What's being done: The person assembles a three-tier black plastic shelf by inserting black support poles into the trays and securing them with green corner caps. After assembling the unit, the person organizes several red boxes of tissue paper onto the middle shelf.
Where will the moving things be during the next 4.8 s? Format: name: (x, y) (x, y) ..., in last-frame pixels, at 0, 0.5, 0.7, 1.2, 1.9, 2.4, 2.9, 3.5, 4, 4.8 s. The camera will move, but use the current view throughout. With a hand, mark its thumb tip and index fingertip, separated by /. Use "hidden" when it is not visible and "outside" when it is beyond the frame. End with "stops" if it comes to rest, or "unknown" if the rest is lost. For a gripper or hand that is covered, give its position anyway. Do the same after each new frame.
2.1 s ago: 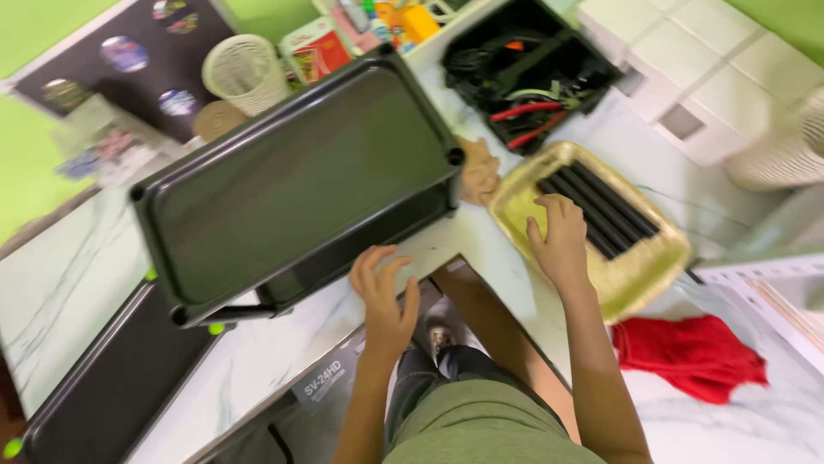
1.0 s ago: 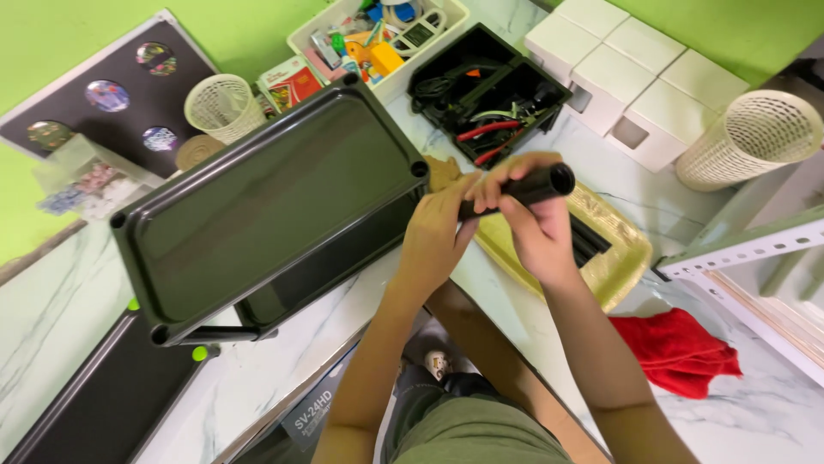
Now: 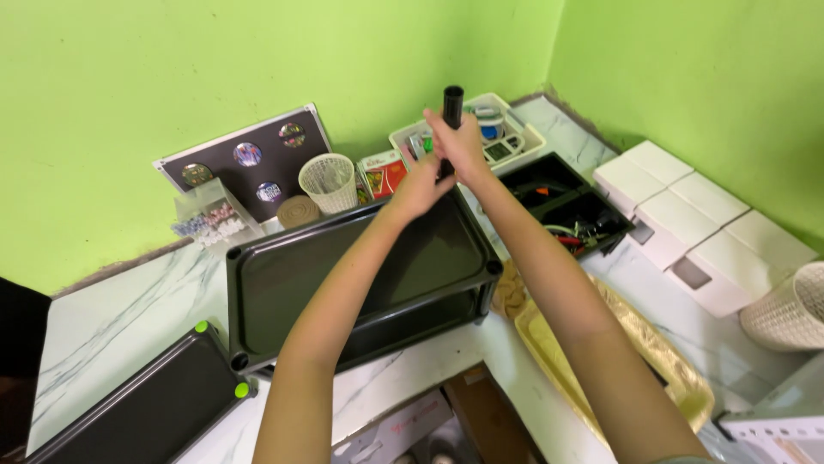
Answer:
black plastic pole: (451, 133) (446, 139) (447, 140) (454, 136) (449, 143) (448, 154) stops
black plastic pole: (633, 365) (633, 365) (633, 365) (633, 365) (617, 349) (610, 342) (614, 365) (647, 305) (539, 264) (506, 260)
left hand: (455, 180)/(447, 162) (454, 190)/(444, 173) (451, 193)/(445, 174) (452, 193)/(455, 174) (464, 183)/(421, 105) (580, 328)/(590, 309) (566, 362)/(586, 340) (557, 314)/(552, 287) (504, 304)/(496, 268) (504, 305)/(496, 270)
right hand: (427, 113)/(435, 127) (424, 138)/(443, 144) (429, 143)/(445, 143) (437, 123)/(442, 140) (447, 166)/(451, 155) (587, 357)/(593, 339) (618, 380)/(621, 370) (589, 290)/(695, 266) (517, 227)/(578, 185) (473, 247)/(488, 256)

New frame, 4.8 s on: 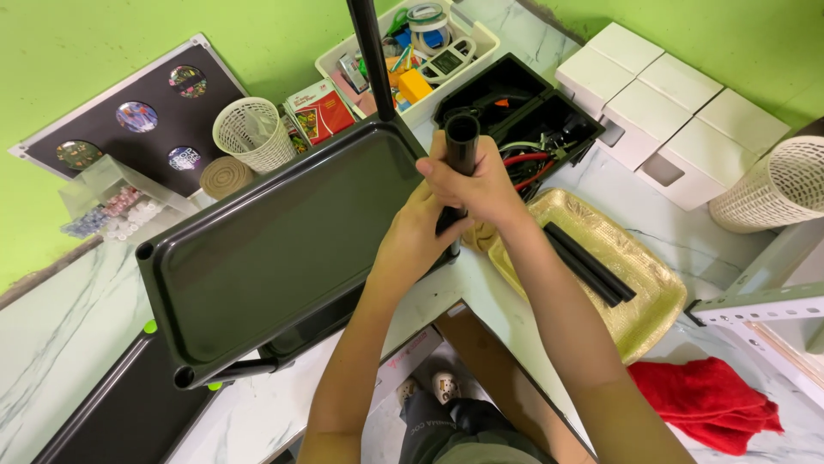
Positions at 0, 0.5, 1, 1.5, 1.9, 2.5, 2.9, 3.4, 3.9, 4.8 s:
black plastic pole: (458, 174) (459, 170) (464, 168) (465, 162) (478, 159) (478, 159) (478, 159) (478, 159) (478, 159) hidden
black plastic pole: (581, 268) (581, 268) (581, 268) (581, 268) (581, 268) (598, 271) (621, 301) (462, 356) (117, 337) (95, 214)
left hand: (469, 224)/(455, 186) (470, 223)/(454, 184) (464, 230)/(459, 180) (461, 213)/(453, 174) (475, 255)/(463, 233) (549, 292)/(551, 283) (543, 292)/(540, 258) (447, 344)/(445, 312) (242, 342)/(211, 329) (207, 248)/(192, 241)
right hand: (423, 163)/(444, 171) (425, 180)/(451, 184) (432, 149)/(447, 167) (447, 186)/(457, 158) (550, 272)/(558, 254) (589, 285)/(608, 269) (602, 287)/(606, 271) (477, 319)/(470, 294) (172, 357)/(161, 335) (115, 224)/(139, 228)

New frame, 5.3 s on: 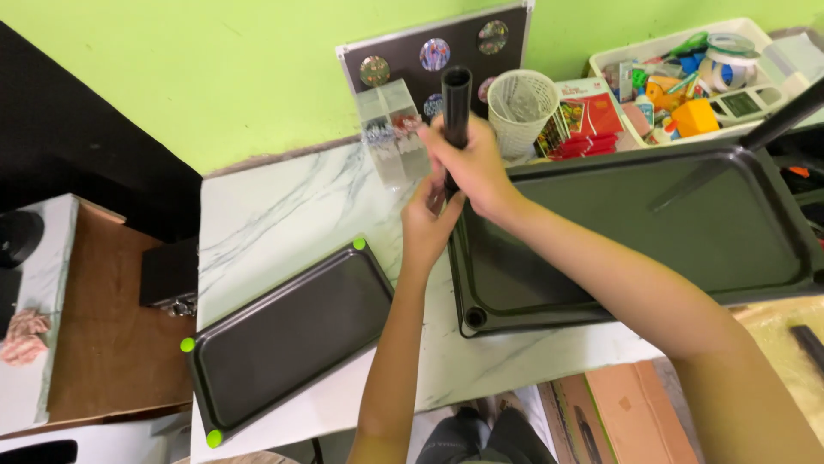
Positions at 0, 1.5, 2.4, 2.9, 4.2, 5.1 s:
black plastic pole: (455, 129) (460, 128) (465, 131) (470, 103) stops
black plastic pole: (811, 348) (811, 348) (811, 348) (811, 348) outside (587, 279)
left hand: (461, 193)/(449, 171) (462, 195)/(463, 175) (465, 199)/(468, 177) (437, 200)/(424, 165) (790, 386)/(811, 361) (533, 325)/(517, 296)
right hand: (421, 130)/(436, 138) (432, 120)/(453, 134) (434, 139)/(457, 153) (467, 214)/(478, 153) outside (580, 325)/(603, 313)

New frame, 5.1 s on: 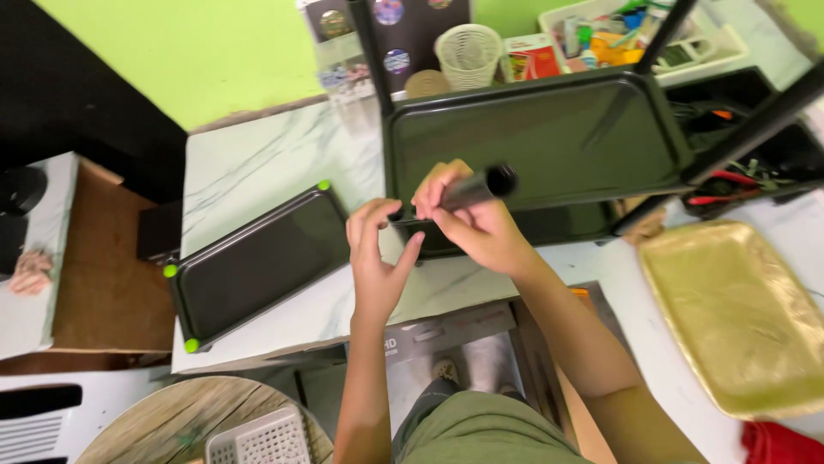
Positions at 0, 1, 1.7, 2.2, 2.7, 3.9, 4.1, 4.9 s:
black plastic pole: (461, 195) (378, 170) (389, 179) (389, 179) (382, 185) (402, 182) (393, 179) (354, 207)
black tray with green corner caps: (261, 267) (261, 267) (261, 267) (261, 267) (261, 267) (261, 267) (261, 267) (244, 284)
left hand: (421, 235)/(399, 206) (407, 231)/(392, 212) (401, 231)/(388, 201) (407, 228)/(391, 213) (409, 227)/(397, 206) (425, 230)/(415, 200) (422, 223)/(403, 186) (316, 290)/(307, 270)
right hand: (431, 217)/(441, 202) (361, 191)/(390, 198) (362, 181)/(379, 200) (366, 179)/(380, 196) (361, 180)/(370, 189) (374, 182)/(382, 186) (368, 177)/(383, 187) (320, 267)/(320, 267)

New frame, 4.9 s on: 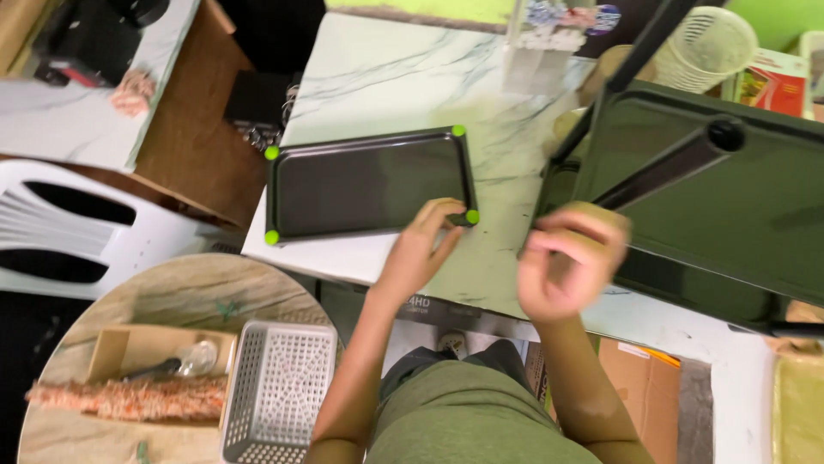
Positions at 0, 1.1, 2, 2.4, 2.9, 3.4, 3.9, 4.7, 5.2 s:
black tray with green corner caps: (369, 184) (365, 200) (376, 182) (424, 154) (598, 64) outside outside outside outside
left hand: (461, 234)/(461, 210) (302, 260)/(252, 248) (236, 266)/(205, 246) (234, 280)/(171, 260) (222, 232)/(117, 188) (511, 84)/(480, 0) (771, 96)/outside outside outside
right hand: (531, 231)/(542, 235) (411, 234)/(392, 218) (421, 210)/(400, 202) (483, 209)/(455, 202) (674, 167)/(671, 158) outside outside outside outside

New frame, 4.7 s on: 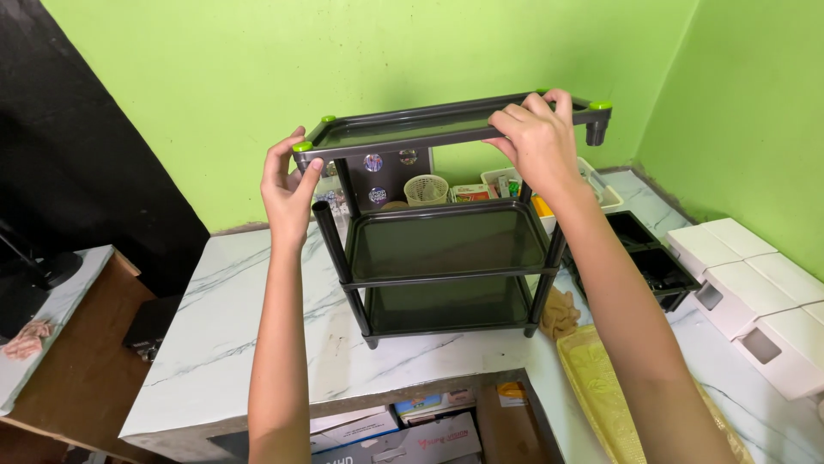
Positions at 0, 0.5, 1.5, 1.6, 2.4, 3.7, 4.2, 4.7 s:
black tray with green corner caps: (440, 126) (436, 126) (442, 127) (443, 129) (445, 136) (465, 146) (464, 151) (463, 159)
left hand: (318, 161)/(303, 140) (320, 157)/(305, 137) (317, 158)/(304, 138) (319, 160)/(305, 141) (314, 169)/(301, 148) (339, 213)/(318, 192) (337, 219)/(320, 206) (342, 218)/(318, 211)
right hand: (488, 139)/(498, 127) (484, 141)/(493, 127) (589, 145)/(599, 114) (583, 147)/(599, 113) (588, 156)/(605, 123) (588, 193)/(632, 145) (592, 197)/(635, 151) (590, 192)/(634, 158)

